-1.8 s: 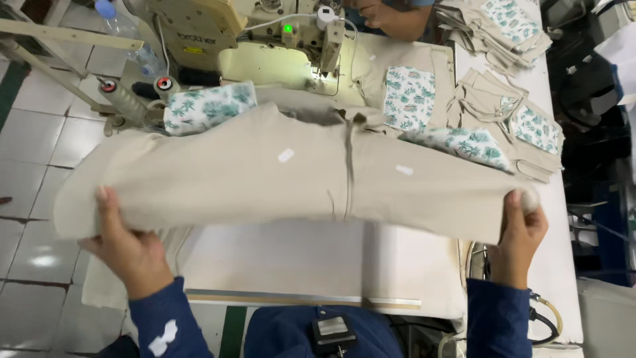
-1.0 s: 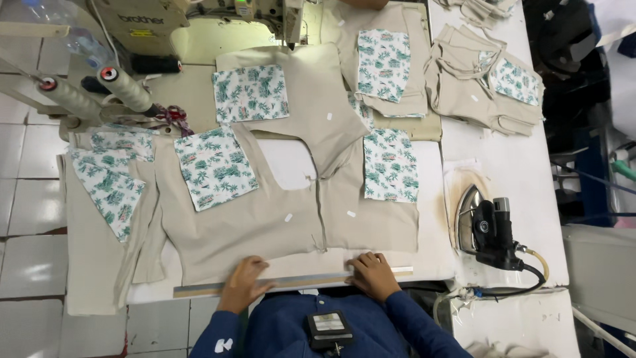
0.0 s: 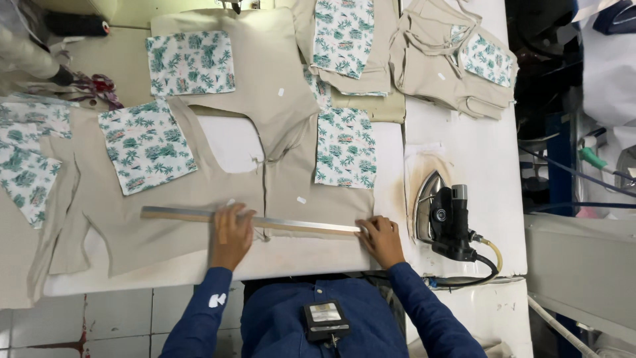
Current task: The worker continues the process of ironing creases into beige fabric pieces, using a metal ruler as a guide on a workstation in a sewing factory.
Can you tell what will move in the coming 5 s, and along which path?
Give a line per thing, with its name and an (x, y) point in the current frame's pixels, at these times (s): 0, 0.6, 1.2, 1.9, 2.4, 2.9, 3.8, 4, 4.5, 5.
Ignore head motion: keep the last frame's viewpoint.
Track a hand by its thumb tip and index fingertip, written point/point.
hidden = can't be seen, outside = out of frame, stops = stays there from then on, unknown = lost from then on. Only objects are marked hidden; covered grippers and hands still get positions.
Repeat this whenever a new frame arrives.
long metal ruler: (260, 222) (259, 222) (265, 222) (262, 224) (260, 222) (259, 225) (259, 222) (257, 222) (243, 223) (239, 223)
black and steel steam iron: (444, 217) (444, 217) (439, 217) (363, 251) (321, 248) (291, 245) (246, 246) (233, 248) (189, 252) (157, 257)
left hand: (249, 223)/(253, 212) (342, 234)/(344, 231) (340, 232)/(346, 233) (304, 236)/(304, 232) (266, 234)/(265, 233) (245, 247)/(242, 226) (204, 245)/(198, 245) (201, 242)/(194, 243) (160, 252)/(152, 255) (118, 265)/(116, 268)
right hand: (359, 234)/(358, 223) (360, 238)/(364, 231) (455, 183)/(445, 200) (347, 261)/(355, 249) (304, 257)/(320, 252) (269, 255)/(286, 247) (224, 264)/(247, 255) (213, 268)/(236, 256) (167, 271)/(195, 259) (137, 278)/(167, 264)

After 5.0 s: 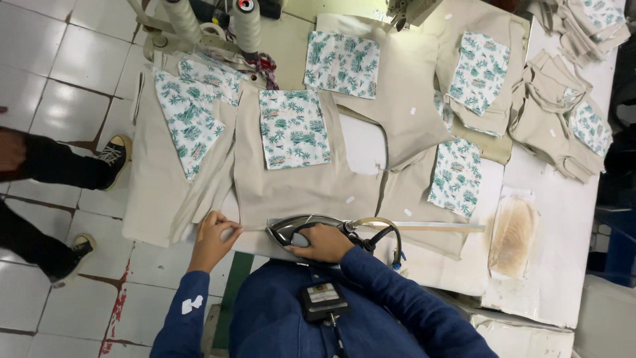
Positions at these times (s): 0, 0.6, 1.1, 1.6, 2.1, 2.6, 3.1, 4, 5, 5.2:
beige shorts with floral pockets: (378, 176) (378, 176) (378, 176) (378, 176) (378, 176) (378, 176) (369, 173) (401, 192) (373, 173) (362, 160)
long metal ruler: (370, 224) (370, 224) (370, 224) (380, 225) (390, 230) (352, 260) stops
black and steel steam iron: (306, 237) (264, 231) (244, 236) (393, 250) (511, 270) (519, 248) stops
left hand: (242, 231)/(237, 232) (208, 228)/(203, 230) (160, 268)/(157, 273) (305, 208)/(306, 204) (374, 230)/(373, 227) (319, 200)/(321, 196) (297, 113)/(294, 109) (414, 167)/(409, 138) (345, 127)/(317, 102) (281, 170)/(255, 154)
right hand: (287, 251)/(302, 243) (237, 248)/(257, 237) (209, 258)/(232, 247) (371, 237)/(379, 246) (527, 245)/(513, 266) (466, 168)/(490, 157) (339, 103)/(330, 88) (411, 258)/(399, 249) (489, 146)/(508, 116) (448, 197)/(460, 192)

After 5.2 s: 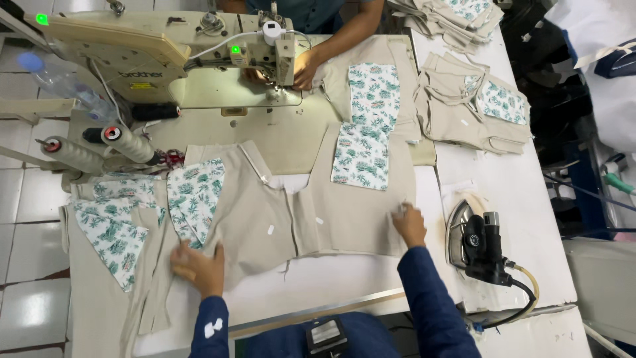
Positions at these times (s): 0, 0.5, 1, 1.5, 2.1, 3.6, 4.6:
beige shorts with floral pockets: (296, 209) (297, 211) (296, 236) stops
long metal ruler: (308, 313) (308, 313) (308, 313) (304, 309) (313, 277) (322, 276) (317, 276)
black and steel steam iron: (476, 242) (476, 242) (476, 242) (476, 242) (476, 242) (470, 244) (405, 300)
left hand: (218, 247)/(187, 242) (193, 260)/(185, 271) (180, 294)/(168, 290) (288, 312)/(279, 310) (306, 278)/(299, 272) (397, 281)/(403, 283) (349, 282)/(347, 281)
right hand: (393, 213)/(404, 204) (392, 213)/(392, 215) (417, 266)/(428, 254) (327, 306)/(331, 302) (397, 278)/(397, 269) (483, 213)/(488, 222) (397, 315)/(405, 308)

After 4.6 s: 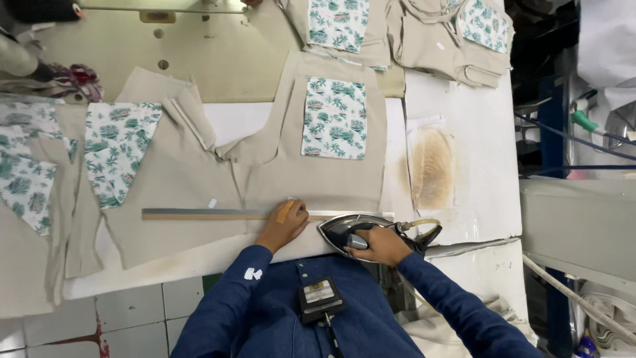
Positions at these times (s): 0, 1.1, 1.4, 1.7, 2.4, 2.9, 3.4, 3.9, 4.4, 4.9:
long metal ruler: (266, 214) (267, 217) (262, 218) (263, 215) (252, 215) (242, 218) (242, 218) (254, 216) (212, 225) (207, 226)
black and steel steam iron: (358, 237) (277, 239) (267, 238) (262, 238) (220, 243) (180, 252) (169, 253) (172, 253) (174, 251) (156, 255)
left hand: (305, 221)/(302, 219) (249, 221)/(245, 219) (235, 227)/(226, 220) (222, 232)/(217, 230) (184, 244)/(176, 245) (144, 255)/(140, 255) (130, 254)/(130, 256) (159, 240)/(161, 239) (110, 256)/(109, 247) (136, 254)/(131, 257)
right hand: (348, 251)/(358, 244) (262, 254)/(281, 243) (254, 254)/(272, 242) (250, 255)/(269, 242) (212, 263)/(233, 249) (176, 272)/(199, 253) (162, 269)/(187, 254) (170, 271)/(194, 254) (172, 270)/(196, 255) (157, 276)/(182, 260)

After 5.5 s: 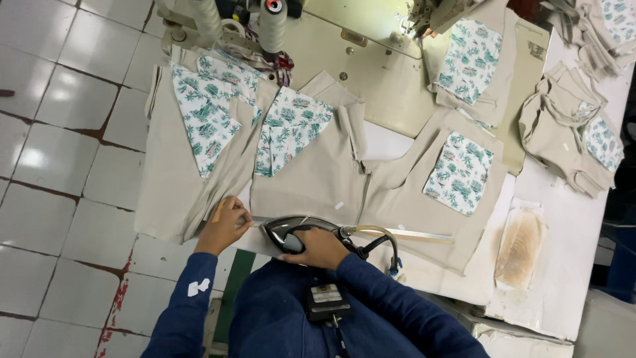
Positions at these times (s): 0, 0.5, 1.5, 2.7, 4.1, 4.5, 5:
beige shorts with floral pockets: (370, 187) (370, 187) (370, 187) (358, 188) (382, 150) (344, 200) (356, 206)
long metal ruler: (346, 228) (343, 228) (346, 229) (363, 265) stops
black and steel steam iron: (302, 238) (298, 238) (455, 288) (529, 261) stops
left hand: (252, 224)/(244, 224) (193, 228)/(198, 222) (343, 224)/(343, 223) (300, 119)/(304, 105) (374, 85)/(349, 93) (400, 274)/(379, 253) (403, 217)/(398, 211)
right hand: (281, 259)/(296, 245) (271, 253)/(289, 243) (443, 275)/(440, 285) (466, 166)/(463, 149) (464, 182)/(468, 153) (374, 278)/(375, 267) (418, 218)/(414, 227)

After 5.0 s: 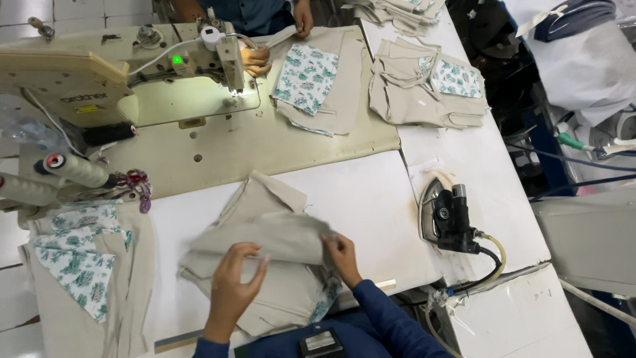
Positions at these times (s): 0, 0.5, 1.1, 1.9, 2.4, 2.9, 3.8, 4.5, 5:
beige shorts with floral pockets: (260, 259) (274, 246) (274, 246) (275, 244) (304, 204) (345, 237) outside hidden hidden
black and steel steam iron: (446, 216) (443, 213) (343, 192) (447, 206) (448, 204) (448, 204) (448, 204) (448, 204) hidden
left hand: (266, 259)/(258, 256) (258, 264)/(260, 258) (244, 295)/(205, 311) (264, 291)/(226, 297) (331, 212)/(304, 186) (268, 259)/(265, 247) (208, 260)/(194, 252) outside outside
right hand: (322, 236)/(324, 246) (444, 194)/(451, 202) (328, 177)/(344, 184) (444, 180)/(455, 192) (380, 233)/(367, 247) (374, 274)/(385, 261) outside (175, 299)/(181, 305) (104, 299)/(118, 302)

